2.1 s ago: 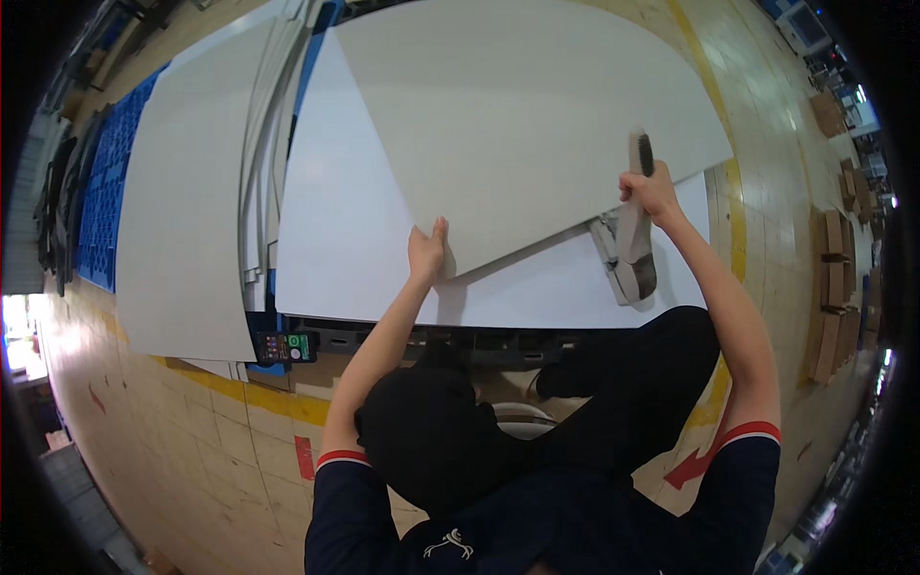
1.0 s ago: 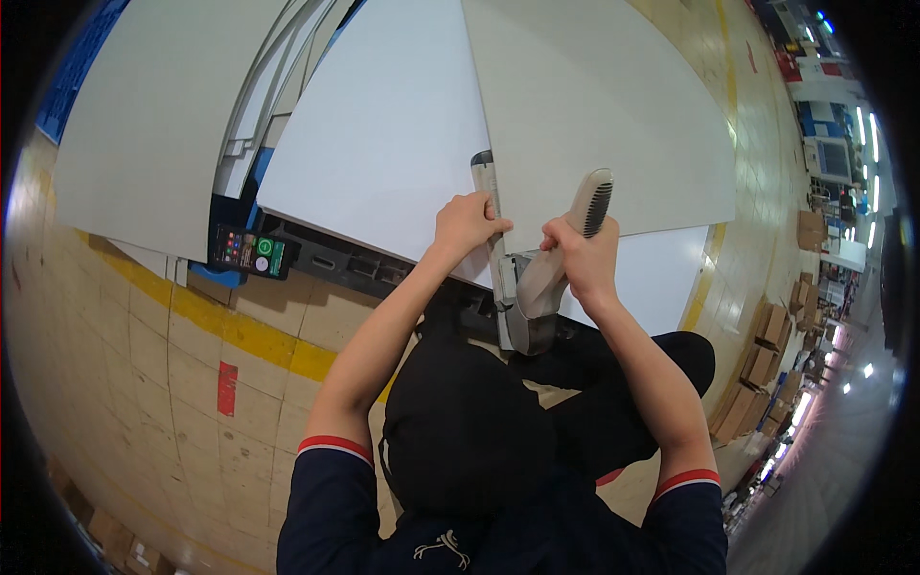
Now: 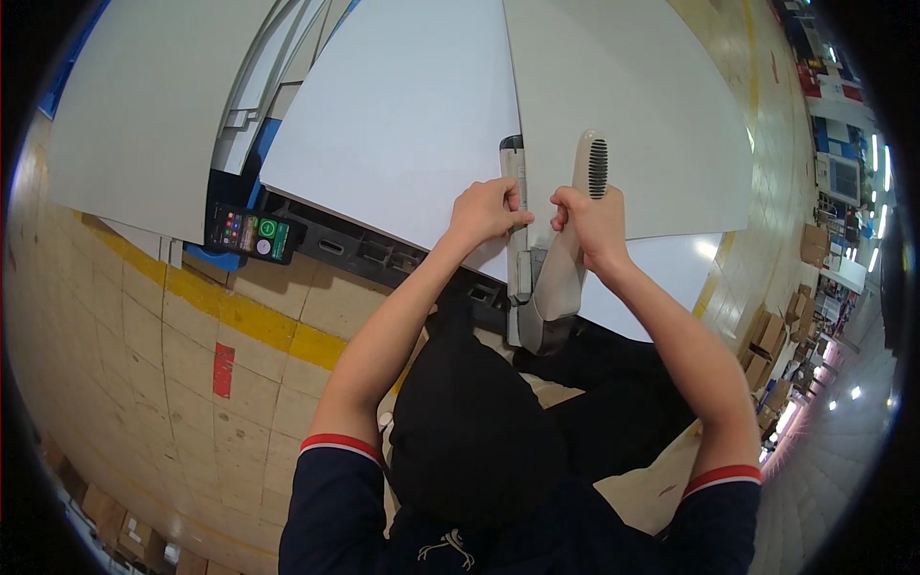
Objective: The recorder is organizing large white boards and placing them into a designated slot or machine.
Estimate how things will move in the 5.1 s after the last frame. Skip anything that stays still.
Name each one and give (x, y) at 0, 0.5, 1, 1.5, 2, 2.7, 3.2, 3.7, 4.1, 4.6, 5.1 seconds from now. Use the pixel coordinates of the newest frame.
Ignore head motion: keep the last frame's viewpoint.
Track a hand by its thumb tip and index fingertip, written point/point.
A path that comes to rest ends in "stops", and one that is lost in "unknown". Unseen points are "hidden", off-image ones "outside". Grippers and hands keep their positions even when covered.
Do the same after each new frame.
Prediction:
heavy-duty grey stapler: (545, 270) (580, 293) (664, 316) (671, 294) stops
large grey-backed stapled board: (625, 122) (679, 128) (733, 166) (781, 174) (751, 133) outside (352, 18) (317, 38) (299, 52) (274, 44) (291, 19)
left hand: (531, 218)/(507, 212) (493, 162)/(489, 161) (539, 144)/(532, 156) (629, 92)/(609, 91) (664, 65)/(638, 33) unknown
right hand: (561, 194)/(565, 205) (607, 249)/(600, 260) (658, 276)/(655, 275) (688, 232)/(653, 240) (658, 178)/(655, 171) (407, 27)/(374, 27) (574, 142)/(581, 144) (564, 147)/(563, 160) (564, 149)/(553, 151) (584, 147)/(572, 137) (599, 148)/(589, 134)

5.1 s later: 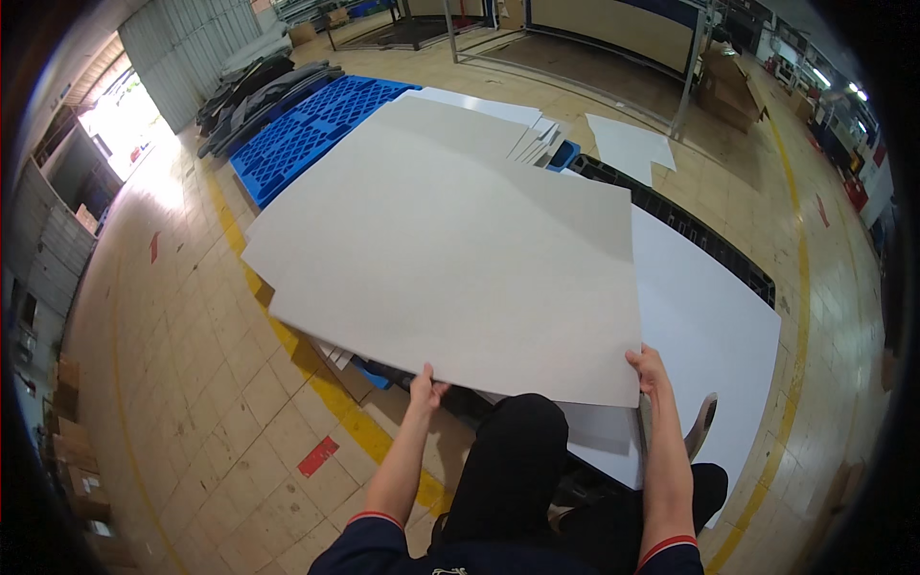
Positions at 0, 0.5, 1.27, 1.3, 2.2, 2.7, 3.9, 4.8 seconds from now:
heavy-duty grey stapler: (694, 438) (694, 438) (694, 438) (694, 438) (714, 523) outside outside outside
large grey-backed stapled board: (460, 266) (472, 221) (389, 213) (378, 211) (726, 371) stops
large white board with grey back: (690, 331) (690, 331) (690, 331) (690, 331) (690, 331) (690, 331) (664, 345) (660, 361)
left hand: (427, 362)/(435, 361) (481, 351)/(491, 345) (324, 328)/(325, 333) (305, 335)/(306, 342) (464, 371)/(466, 367) (582, 390)/(590, 377) (644, 436)/(654, 430) (677, 461)/(682, 446)
right hand: (625, 351)/(620, 344) (621, 166)/(622, 167) (736, 425)/(746, 404) (724, 419)/(738, 397) (726, 521)/(719, 524) outside (687, 456)/(684, 446) (706, 460)/(715, 448)

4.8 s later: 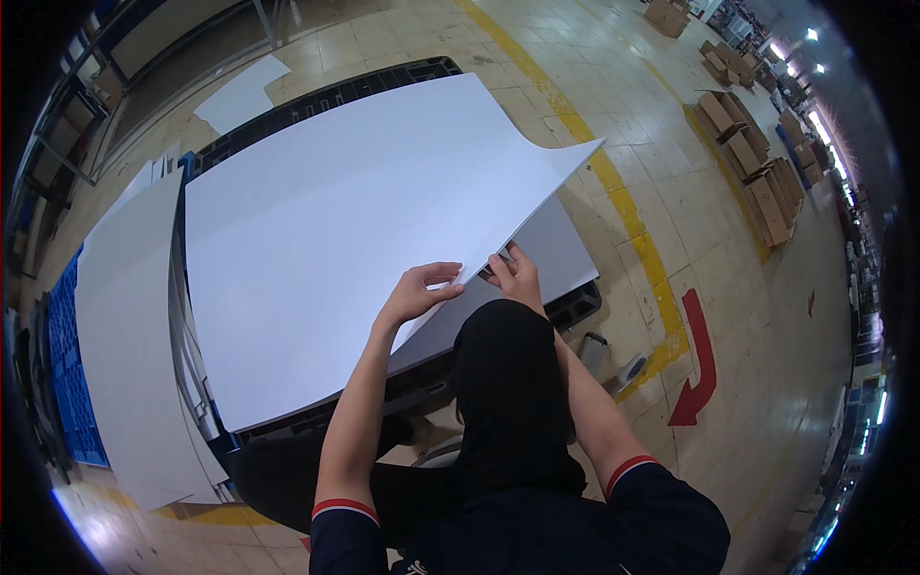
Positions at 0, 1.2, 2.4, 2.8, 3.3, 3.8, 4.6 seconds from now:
large white board with grey back: (359, 237) (367, 228) (363, 228) (358, 225) (368, 225) (362, 225) (318, 185)
left hand: (464, 290)/(460, 270) (460, 279)/(461, 270) (462, 286)/(462, 269) (453, 279)/(458, 268) (461, 276)/(462, 268) (457, 269)/(452, 266) (417, 150)/(426, 133)
right hand: (495, 257)/(495, 236) (482, 256)/(494, 237) (482, 258)/(495, 238) (480, 259)/(493, 239) (482, 255)/(497, 237) (485, 257)/(496, 238) (527, 271)/(523, 264)

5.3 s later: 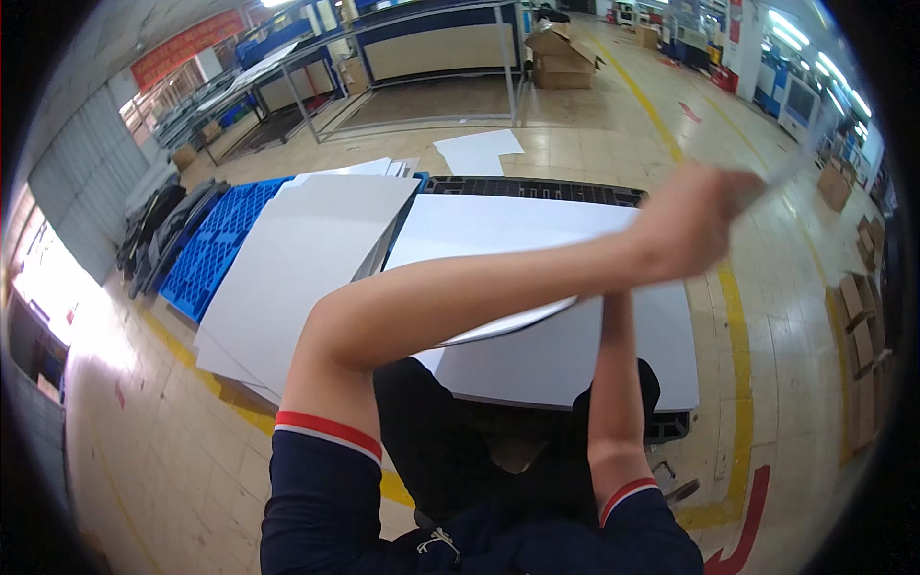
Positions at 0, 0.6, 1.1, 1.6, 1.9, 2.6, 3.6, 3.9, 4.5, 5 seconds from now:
large white board with grey back: (546, 280) (701, 245) (499, 175) (462, 277) (492, 292) (538, 285) (546, 296) (543, 295) (550, 311) (571, 298)
bunch of large white boards: (532, 302) (532, 302) (532, 302) (532, 302) (532, 302) (532, 302) (625, 349) (627, 338) (628, 326) (666, 334)
left hand: (727, 218)/(746, 193) (798, 324)/(838, 270) (427, 222)/(423, 215) (439, 334)/(430, 345) (466, 322)/(465, 321) (512, 354)/(520, 344) (514, 390)/(539, 383) (521, 377)/(548, 377) (532, 400)/(552, 394) (521, 377)/(552, 372)
right hand: (619, 228)/(625, 222) (682, 78)/(683, 58) (466, 180)/(468, 167) (546, 380)/(543, 342) (555, 358)/(543, 330) (543, 353)/(542, 350) (571, 319)/(579, 311) (567, 308)/(573, 299) (662, 378)/(650, 387) (694, 413)/(697, 415)

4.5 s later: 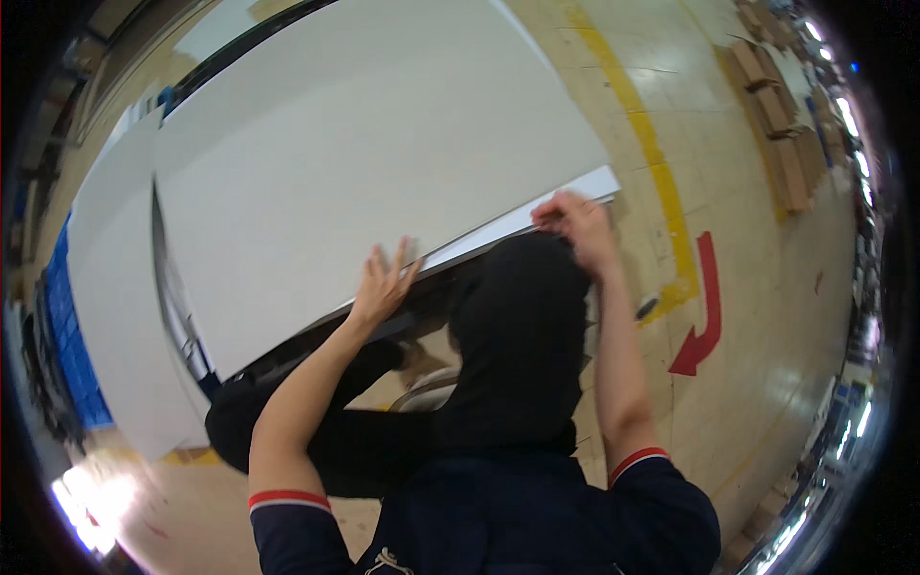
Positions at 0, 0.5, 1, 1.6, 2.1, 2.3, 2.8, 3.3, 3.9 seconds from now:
large white board with grey back: (359, 158) (376, 129) (353, 155) (339, 181) (346, 178) (339, 171) (354, 145) (338, 148) (334, 151)
bunch of large white boards: (482, 236) (513, 197) (468, 222) (431, 239) (437, 240) (449, 228) (453, 200) (429, 194) (420, 200)
left hand: (400, 277)/(419, 256) (368, 266)/(402, 239) (398, 266)/(406, 256) (383, 268)/(409, 258) (397, 282)/(403, 264) (385, 273)/(394, 254) (377, 258)/(394, 235) (381, 246)/(387, 227) (384, 237)/(392, 227)
right hand: (561, 193)/(547, 209) (606, 199)/(610, 199) (499, 258)/(501, 244) (494, 246)/(493, 236) (497, 238)/(495, 233) (503, 250)/(506, 240) (441, 217)/(436, 223) (421, 214)/(424, 207) (423, 214)/(427, 206)

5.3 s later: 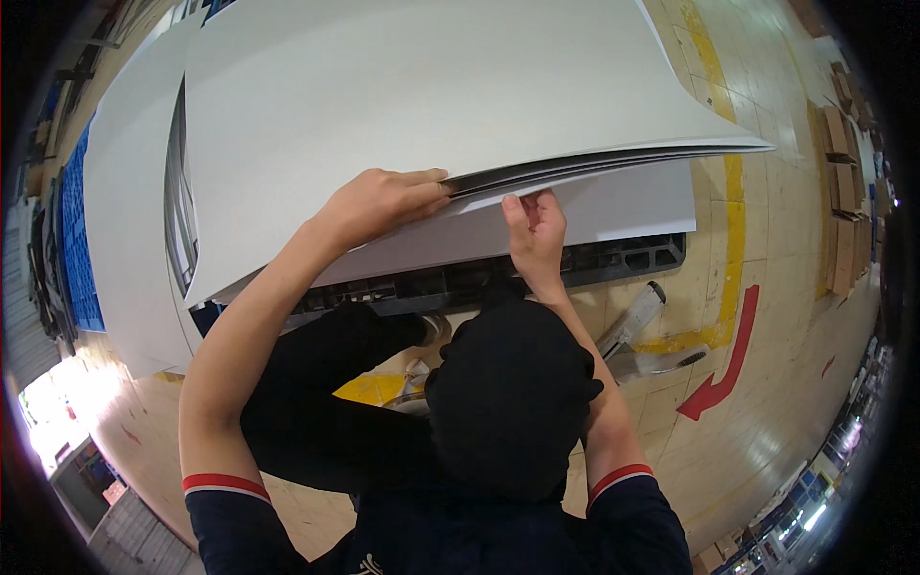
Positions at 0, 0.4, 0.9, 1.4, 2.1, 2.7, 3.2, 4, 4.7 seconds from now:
large white board with grey back: (410, 79) (409, 79) (419, 39) (383, 79) (399, 88) (428, 81) (426, 88) (427, 111) (421, 113)
bunch of large white boards: (517, 180) (521, 178) (526, 148) (508, 217) (512, 229) (551, 215) (592, 244) (473, 293) (484, 304)
left hand: (439, 208)/(443, 193) (433, 210)/(436, 198) (423, 189)/(426, 178) (181, 226)/(190, 222) (234, 292)/(241, 296) (266, 291)/(279, 291) (274, 287)/(292, 283) (239, 338)/(243, 340) (244, 231)/(227, 247)
right hand: (510, 198)/(513, 182) (530, 277)/(526, 294) (597, 100)/(566, 108) (580, 185)/(575, 189) (586, 258)/(581, 255) (554, 197)/(555, 201) (555, 229)/(548, 230) (574, 328)/(565, 322) (703, 214)/(705, 216)

